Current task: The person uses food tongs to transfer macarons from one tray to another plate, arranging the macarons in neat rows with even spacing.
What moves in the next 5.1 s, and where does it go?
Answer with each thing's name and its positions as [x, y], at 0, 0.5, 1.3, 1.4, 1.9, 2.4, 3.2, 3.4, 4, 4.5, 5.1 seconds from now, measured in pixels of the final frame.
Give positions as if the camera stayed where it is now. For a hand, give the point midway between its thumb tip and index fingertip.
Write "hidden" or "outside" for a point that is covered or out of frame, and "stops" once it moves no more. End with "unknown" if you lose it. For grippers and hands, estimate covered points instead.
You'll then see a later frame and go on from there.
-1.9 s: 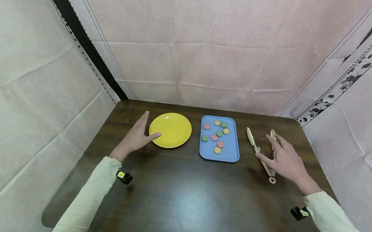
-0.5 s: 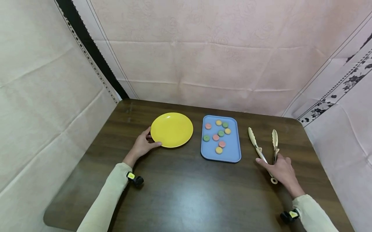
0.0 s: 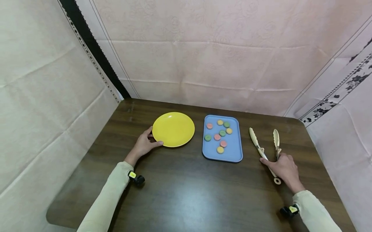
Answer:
cream-tipped food tongs: [269, 155] [273, 147] [261, 149] [257, 150] [252, 152] [246, 155] [244, 156] [244, 156] [240, 143] [223, 128] [202, 118]
yellow macaron: [220, 150] [220, 150] [220, 150] [220, 150] [220, 150] [220, 150] [221, 149] [221, 149] [217, 134] [201, 121] [182, 113]
right hand: [268, 161] [276, 158] [267, 155] [264, 156] [259, 156] [253, 158] [251, 160] [251, 160] [248, 148] [232, 133] [208, 123]

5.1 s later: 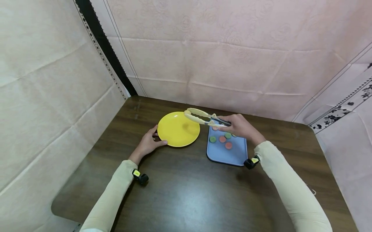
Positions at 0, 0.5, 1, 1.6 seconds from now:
cream-tipped food tongs: [208, 119] [194, 119] [189, 121] [187, 122]
yellow macaron: [188, 113] [175, 115] [173, 118] [171, 119]
right hand: [214, 124] [200, 123] [195, 124] [193, 125]

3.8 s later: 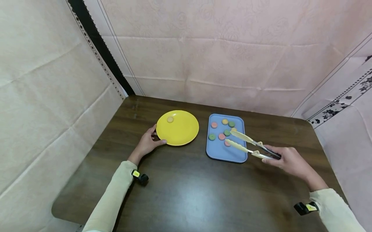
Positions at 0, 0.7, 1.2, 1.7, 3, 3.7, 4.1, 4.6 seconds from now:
cream-tipped food tongs: [254, 147] [251, 152] [250, 152] [249, 149] [217, 120] [198, 119] [195, 121] [192, 123]
pink macaron: [227, 143] [227, 143] [228, 142] [226, 139] [196, 113] [181, 114] [179, 116] [177, 119]
right hand: [261, 152] [258, 157] [257, 158] [255, 155] [225, 125] [205, 124] [201, 125] [199, 126]

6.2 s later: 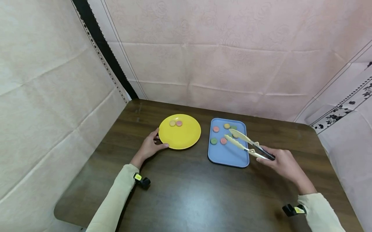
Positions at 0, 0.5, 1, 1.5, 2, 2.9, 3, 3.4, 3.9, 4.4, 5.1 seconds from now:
cream-tipped food tongs: [250, 146] [246, 151] [244, 152] [244, 151] [245, 146] [215, 123] [212, 124] [205, 127] [203, 127] [214, 122] [237, 140]
pink macaron: [224, 141] [224, 141] [224, 141] [223, 140] [224, 134] [195, 115] [193, 116] [188, 121] stops
right hand: [257, 152] [252, 158] [250, 158] [250, 158] [251, 153] [222, 128] [219, 128] [212, 132] [209, 131] [220, 127] [244, 147]

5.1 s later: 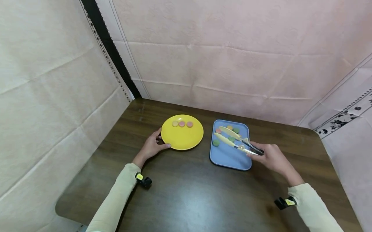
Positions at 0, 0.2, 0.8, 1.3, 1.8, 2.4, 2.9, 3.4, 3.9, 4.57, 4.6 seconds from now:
cream-tipped food tongs: [239, 142] [239, 147] [237, 154] [236, 153] [238, 153] [228, 139] [211, 130] [198, 130] [193, 132] [207, 130] [210, 130]
green macaron: [216, 142] [216, 142] [216, 142] [216, 142] [217, 141] [207, 129] [191, 122] [179, 123] [175, 127] stops
right hand: [246, 149] [246, 154] [245, 160] [244, 159] [245, 159] [236, 146] [219, 135] [205, 134] [199, 137] [214, 135] [216, 134]

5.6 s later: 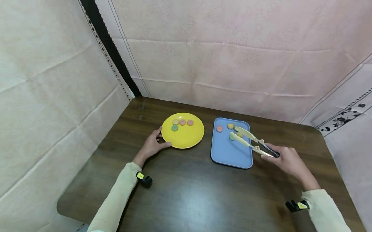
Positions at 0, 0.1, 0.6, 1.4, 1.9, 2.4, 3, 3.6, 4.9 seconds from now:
cream-tipped food tongs: [255, 144] [254, 145] [252, 148] [251, 148] [250, 147] [242, 136] [226, 130] [208, 129] [212, 128]
green macaron: [232, 137] [232, 137] [232, 137] [232, 137] [231, 135] [222, 124] [205, 120] [189, 122] [181, 129]
right hand: [261, 150] [261, 152] [259, 155] [257, 156] [257, 154] [249, 143] [233, 136] [215, 134] [219, 132]

